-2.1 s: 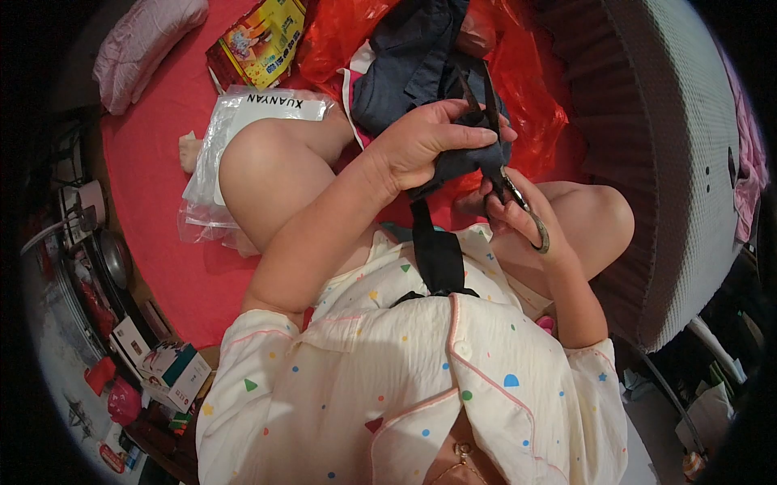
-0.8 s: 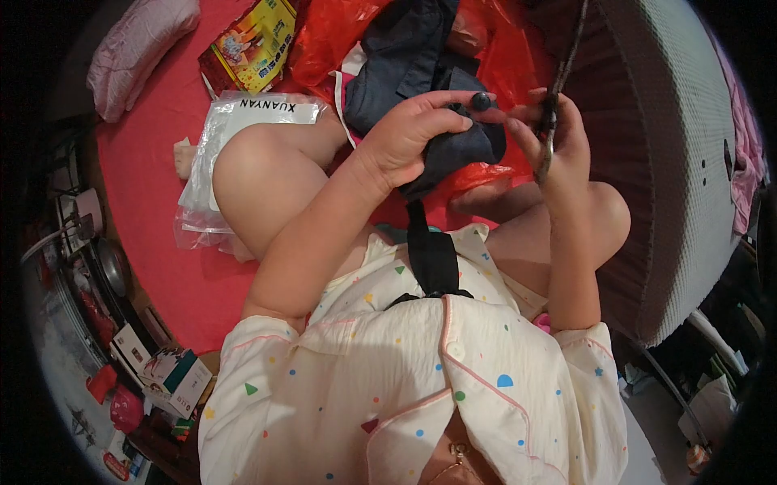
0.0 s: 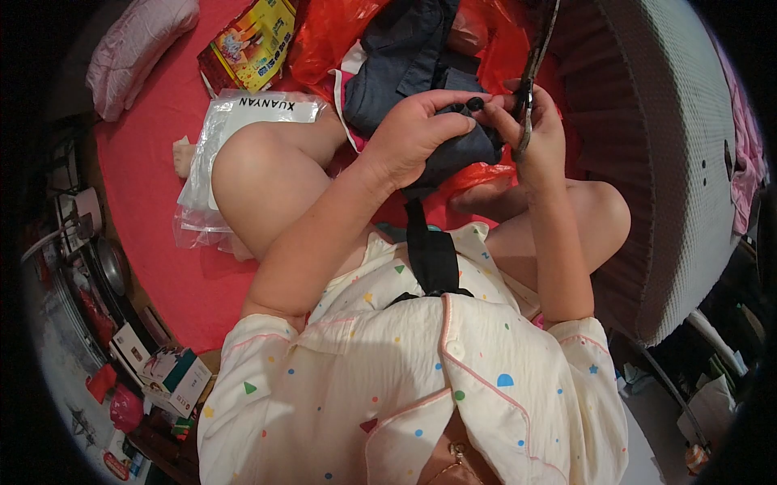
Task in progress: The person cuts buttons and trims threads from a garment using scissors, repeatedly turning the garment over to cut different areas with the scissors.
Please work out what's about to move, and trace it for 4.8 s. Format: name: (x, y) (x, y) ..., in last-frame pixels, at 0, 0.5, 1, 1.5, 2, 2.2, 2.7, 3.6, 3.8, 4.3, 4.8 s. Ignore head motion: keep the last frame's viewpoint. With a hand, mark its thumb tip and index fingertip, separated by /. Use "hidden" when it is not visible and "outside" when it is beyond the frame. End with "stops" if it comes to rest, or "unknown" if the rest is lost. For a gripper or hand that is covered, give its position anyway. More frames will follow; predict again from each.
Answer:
large metal scissors: (529, 75) (527, 76) (530, 77) (533, 81) (525, 81) (530, 81) (524, 85) (502, 102) (492, 98) (553, 98) (731, 189)
small dark button: (475, 104) (481, 100) (485, 105) (489, 104) (486, 105) (487, 104) (483, 110) (476, 144) (488, 138) (524, 127) (709, 187)
left hand: (469, 122)/(488, 101) (471, 118)/(476, 94) (472, 111)/(467, 102) (457, 93)/(453, 90) (468, 107)/(469, 96) (469, 108)/(468, 102) (474, 110)/(470, 95) (468, 89)/(471, 76) (478, 110)/(474, 88) (483, 111)/(480, 91) (456, 88)/(459, 81)
right hand: (490, 105)/(506, 86) (486, 106)/(505, 86) (487, 110)/(503, 90) (495, 108)/(507, 87) (495, 106)/(502, 89) (494, 107)/(503, 90) (485, 117)/(500, 93) (482, 146)/(487, 110) (488, 147)/(498, 108) (548, 142)/(565, 103) (710, 189)/(713, 200)

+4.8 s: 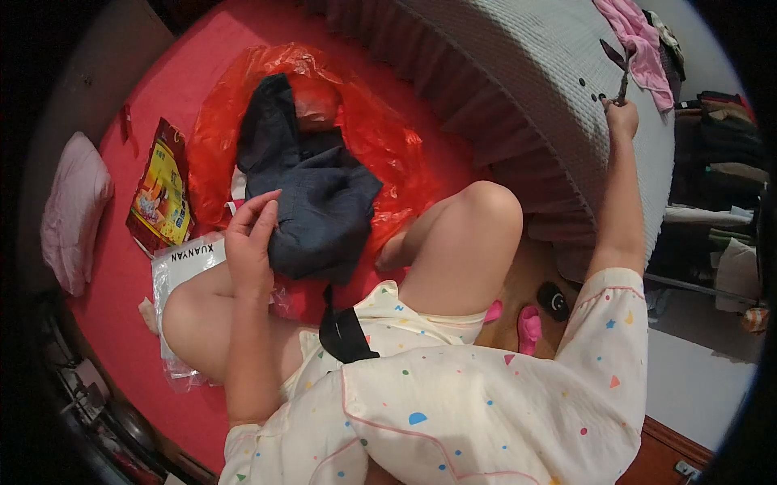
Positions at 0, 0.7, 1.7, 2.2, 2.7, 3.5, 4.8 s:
large metal scissors: (624, 80) (500, 67) hidden hidden hidden outside (269, 34)
dark blue jacket: (310, 194) (286, 207) (323, 110) (265, 119) (268, 127) (273, 138) (279, 167)
small dark button: (602, 97) (579, 83) stops
left hand: (274, 205)/(277, 194) (240, 175)/(256, 173) (220, 213)/(241, 183) (75, 182)/(99, 152) unknown
right hand: (603, 98)/(613, 105) (485, 95)/(488, 75) unknown

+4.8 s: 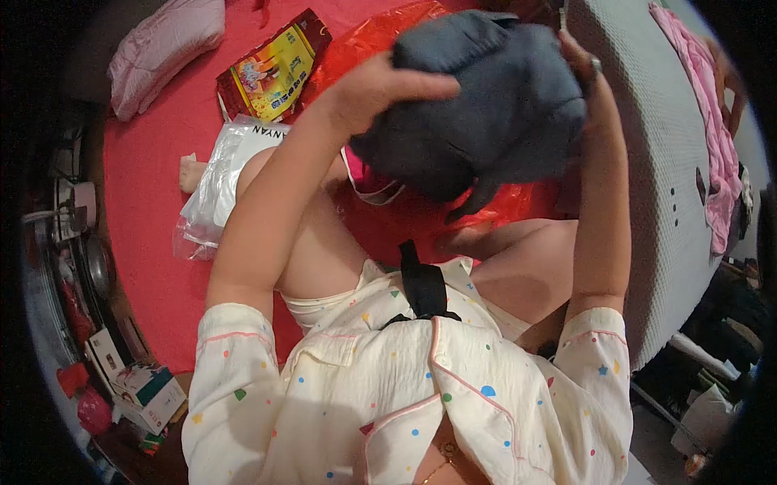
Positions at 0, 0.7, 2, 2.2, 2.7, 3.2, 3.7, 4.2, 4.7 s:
large metal scissors: (565, 29) (485, 178) (471, 186) (471, 186) (471, 186) (471, 186) hidden hidden hidden
dark blue jacket: (480, 109) (424, 87) (484, 82) (475, 87) (391, 138) (395, 126) (399, 122) (422, 135) (414, 136)
left hand: (451, 81)/(454, 66) (382, 18)/(409, 26) (340, 16)/(370, 7) (399, 57)/(423, 55) (419, 111)/(441, 112) (363, 78)/(395, 74) (369, 78)/(404, 76) (410, 90)/(442, 94) (430, 109)/(460, 117)
right hand: (566, 44)/(547, 45) (465, 178)/(468, 185) (670, 76)/(649, 45) (600, 55)/(600, 30) (490, 137)/(509, 90) (495, 119)/(511, 87) (476, 132)/(490, 104) (519, 117)/(515, 112) (495, 138)/(485, 134)

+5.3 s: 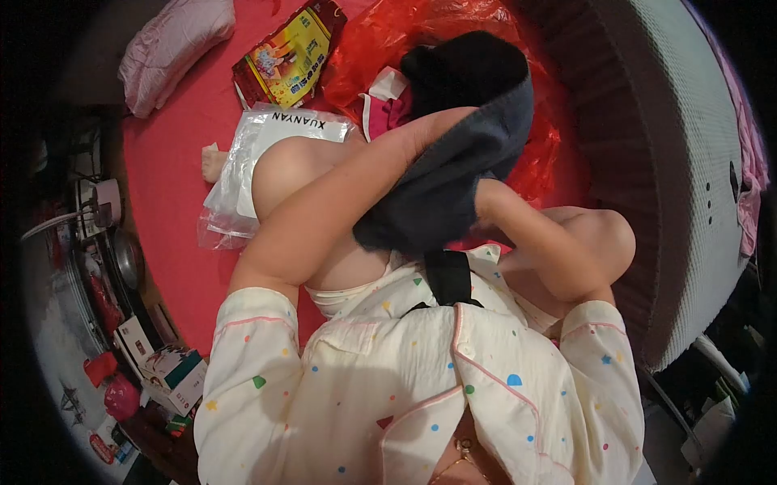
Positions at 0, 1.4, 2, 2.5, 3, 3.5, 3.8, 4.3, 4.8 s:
dark blue jacket: (461, 145) (517, 109) (511, 109) (506, 84) (515, 80) (527, 75) (530, 111) (463, 155) (455, 147)
left hand: (505, 103)/(522, 115) (463, 133)/(455, 101) (407, 19)/(462, 45) outside/(494, 1) unknown
right hand: (420, 218)/(406, 197) (519, 100)/(518, 62) (515, 118)/(523, 78) (567, 70)/(551, 53) unknown

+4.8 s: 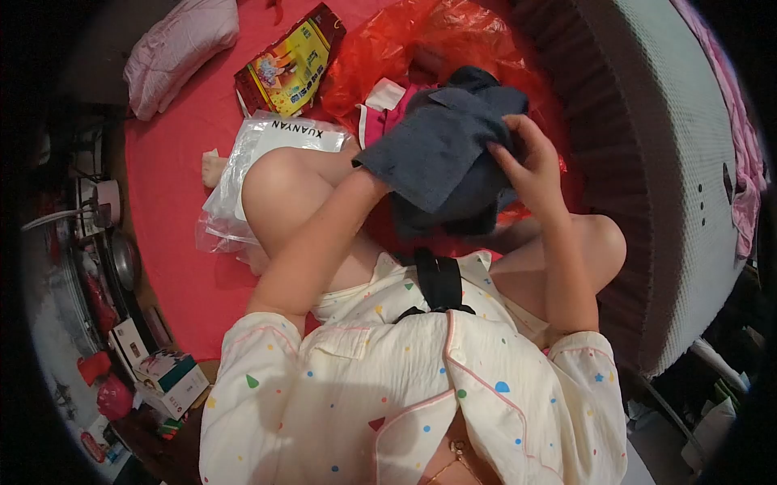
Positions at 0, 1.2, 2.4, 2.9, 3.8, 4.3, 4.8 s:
dark blue jacket: (443, 152) (442, 150) (483, 148) (482, 151) (472, 164) (443, 107) (504, 118)
left hand: (444, 128)/(464, 112) (452, 162)/(461, 107) (470, 155)/(476, 134) (474, 178)/(484, 166) (463, 99)/(459, 92) outside (433, 88)/(436, 93)
right hand: (489, 151)/(496, 127) (489, 153)/(504, 140) (503, 155)/(492, 141) (480, 131)/(480, 105) (461, 132)/(451, 117) (484, 133)/(486, 121) (561, 62)/(547, 56)

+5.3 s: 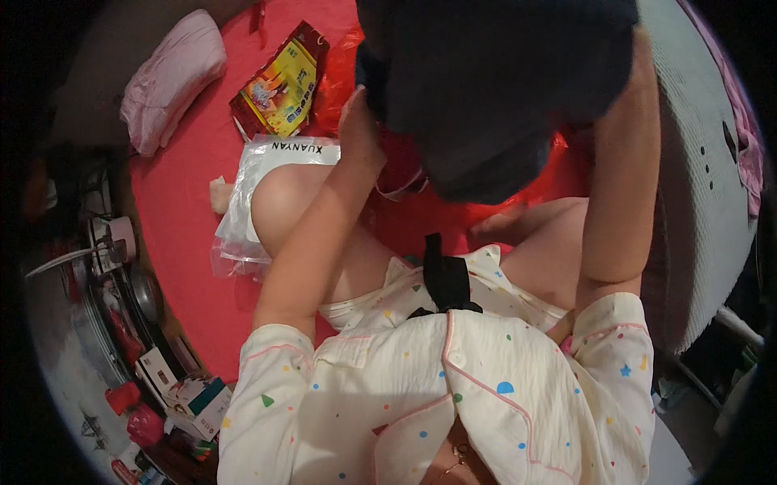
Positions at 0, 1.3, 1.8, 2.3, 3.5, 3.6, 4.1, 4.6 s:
large metal scissors: hidden hidden hidden (508, 157) (506, 167) (505, 171) (529, 110) (521, 94)
dark blue jacket: (492, 85) (447, 135) (463, 141) (418, 128) (426, 90) (418, 101) (411, 140) (419, 132)
left hand: (369, 84)/(387, 75) (407, 90)/(420, 87) (446, 121)/(439, 93) (193, 31)/(189, 25) (457, 109)/(455, 85) (453, 109)/(451, 78) (435, 107)/(438, 98) (451, 124)/(456, 113)
right hand: outside (484, 125)/(494, 57) (501, 97)/(484, 98) (523, 120)/(525, 123) (493, 179)/(502, 186) (493, 183)/(502, 187) (532, 126)/(524, 127) (518, 127)/(514, 123)

